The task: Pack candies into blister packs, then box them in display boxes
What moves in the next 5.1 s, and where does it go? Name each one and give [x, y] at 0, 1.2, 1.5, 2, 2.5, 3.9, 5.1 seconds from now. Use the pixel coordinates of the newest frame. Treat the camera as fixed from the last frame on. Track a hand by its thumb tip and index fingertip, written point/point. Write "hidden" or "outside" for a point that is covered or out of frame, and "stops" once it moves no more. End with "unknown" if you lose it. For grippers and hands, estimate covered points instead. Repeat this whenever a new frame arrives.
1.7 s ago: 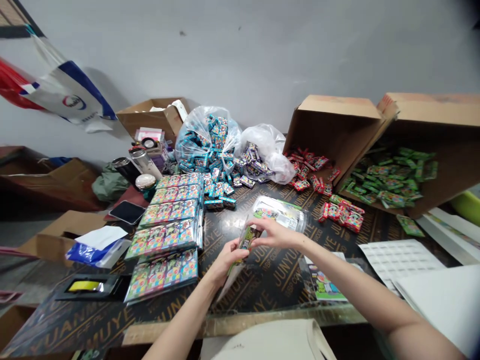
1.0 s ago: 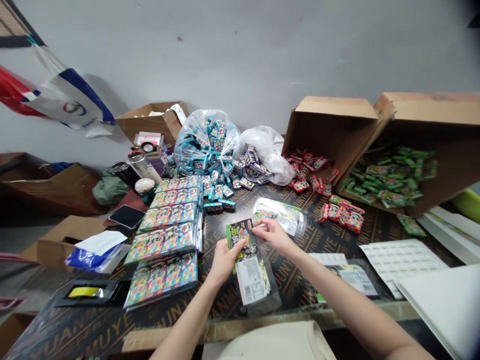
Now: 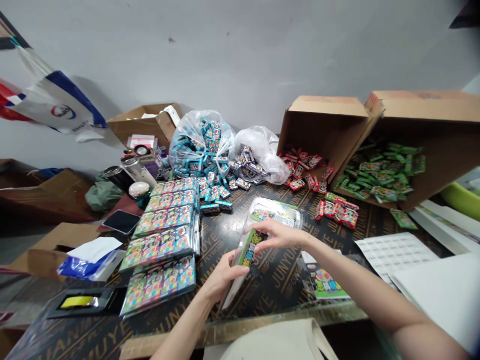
clear blister pack with printed card: [241, 266] [257, 247] [265, 264] [266, 279] [266, 279] [241, 269] [243, 262]
blue candy packet: [225, 206] [225, 206] [225, 206] [225, 206] [225, 206] [225, 206] [277, 249]
left hand: [249, 270]/[253, 255] [256, 260]/[253, 250] [261, 258]/[259, 248] [255, 248]/[255, 242] [257, 252]/[255, 247] [218, 266]/[215, 259] [254, 280]/[256, 242]
right hand: [258, 253]/[248, 240] [261, 251]/[258, 242] [271, 229]/[263, 231] [270, 245]/[268, 240] [271, 245]/[269, 240] [236, 216]/[236, 201] [280, 269]/[276, 240]

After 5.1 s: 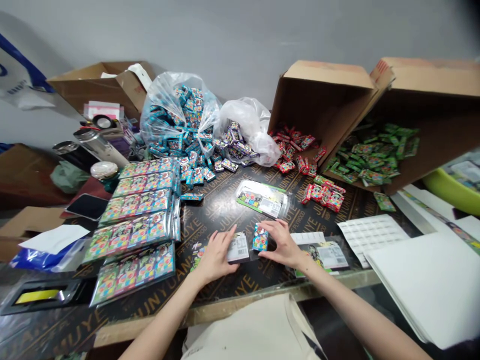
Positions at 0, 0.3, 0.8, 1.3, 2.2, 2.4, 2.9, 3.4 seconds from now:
clear blister pack with printed card: [223, 251] [223, 246] [222, 237] [224, 237] [228, 243] [236, 241] [237, 247] [229, 252]
purple candy packet: [229, 165] [229, 165] [229, 165] [224, 202] [260, 238] [258, 236] hidden hidden
red candy packet: [307, 194] [307, 194] [307, 194] [307, 194] [307, 194] [307, 194] [308, 194] [264, 229]
left hand: [235, 266]/[239, 229] [235, 260]/[235, 221] [233, 251]/[230, 216] [217, 213]/[223, 209] [238, 256]/[237, 219] [240, 254]/[238, 218] [245, 258]/[246, 225] [268, 235]/[267, 234]
right hand: [263, 256]/[260, 228] [258, 259]/[254, 228] [238, 189]/[241, 174] [232, 193]/[224, 178] [266, 250]/[261, 225] [263, 258]/[265, 221] [305, 202]/[309, 180] [281, 252]/[275, 205]

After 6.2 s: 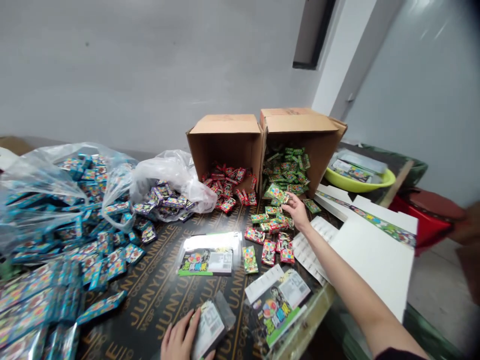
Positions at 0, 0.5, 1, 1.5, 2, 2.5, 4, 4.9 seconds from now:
clear blister pack with printed card: [204, 330] outside outside outside outside outside outside outside
green candy packet: [276, 194] [219, 328] outside [225, 307] hidden hidden hidden hidden
left hand: [205, 340]/[200, 308] [208, 345]/[214, 335] [200, 354]/outside outside/[189, 314] outside/[168, 330] outside/[166, 358] outside/[191, 349] [180, 359]/[190, 349]
right hand: [282, 208]/[282, 194] [228, 309]/[207, 306] outside/[199, 316] [231, 331]/[222, 294] [193, 310]/[206, 271] [184, 336]/[194, 294] [244, 288]/[240, 284] [258, 285]/[257, 288]

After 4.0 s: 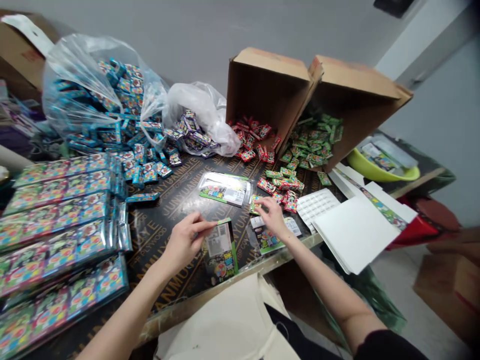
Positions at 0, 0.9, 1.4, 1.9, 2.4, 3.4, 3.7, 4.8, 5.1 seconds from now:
clear blister pack with printed card: [221, 251] [220, 251] [216, 257] [218, 256] [196, 247] [201, 257] [198, 267] [185, 278] [183, 279]
left hand: [211, 229]/[218, 227] [212, 228]/[217, 226] [209, 232]/[211, 234] [215, 228]/[211, 233] [200, 253]/[207, 225] [198, 227]/[197, 222] [196, 233]/[198, 226] [179, 250]/[179, 249] [185, 248]/[179, 245]
right hand: [255, 210]/[252, 208] [262, 215]/[261, 217] [214, 224]/[220, 224] [207, 225]/[215, 222] [255, 217]/[256, 218] [257, 222]/[256, 226] [236, 219]/[237, 205] [179, 245]/[188, 242] [177, 247]/[183, 237]

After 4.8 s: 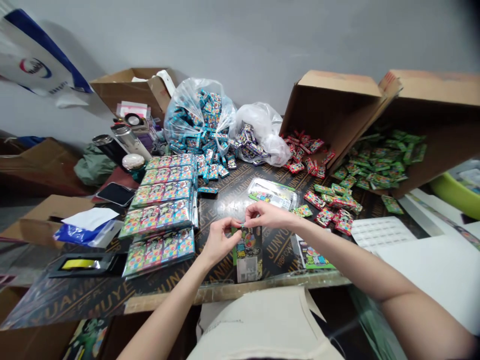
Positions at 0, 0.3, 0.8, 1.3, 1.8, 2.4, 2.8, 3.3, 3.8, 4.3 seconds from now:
clear blister pack with printed card: [248, 254] [247, 255] [178, 248] [158, 250] stops
clear blister pack with printed card: [271, 194] [271, 194] [272, 194] [269, 197] [257, 229] [242, 243] [245, 243] [247, 240] [255, 226] [271, 244]
left hand: [242, 232]/[242, 231] [247, 232]/[242, 229] [194, 257]/[196, 235] [221, 232]/[216, 216] [242, 222]/[258, 217] [239, 227]/[255, 228] [253, 237]/[260, 225] [247, 226]/[251, 229] [252, 227]/[251, 224] [264, 230]/[264, 225]
right hand: [245, 227]/[250, 227] [244, 228]/[247, 222] [271, 209]/[276, 191] [265, 207]/[260, 203] [252, 215]/[252, 208] [249, 213]/[255, 200] [260, 235]/[254, 222] [256, 215]/[251, 213] [262, 236]/[256, 227] [276, 211]/[269, 211]

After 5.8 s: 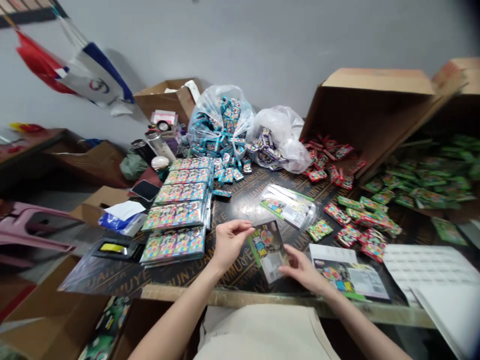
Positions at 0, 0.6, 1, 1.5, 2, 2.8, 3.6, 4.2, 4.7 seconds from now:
clear blister pack with printed card: [269, 252] [246, 236] [242, 235] [247, 238] [248, 240] [244, 242] [246, 230] [250, 235] [245, 232]
blue candy packet: [222, 194] [214, 187] [235, 207] [280, 214] [291, 224] [286, 225] hidden hidden hidden
purple candy packet: hidden hidden [246, 165] [246, 165] [246, 165] [246, 165] [246, 165] [244, 164] [261, 216]
left hand: [253, 228]/[251, 229] [241, 236]/[241, 236] [237, 212]/[240, 218] [261, 249]/[258, 217] [259, 250]/[261, 221] [268, 249]/[264, 229] [255, 245]/[254, 212] [258, 254]/[263, 223] [260, 216]/[261, 222]
right hand: [281, 261]/[277, 239] [222, 194]/[222, 189] [250, 227]/[251, 207] [280, 236]/[279, 210] [291, 249]/[287, 214] [282, 246]/[282, 219] [277, 222]/[276, 206] [244, 167]/[245, 163] [263, 205]/[262, 204]

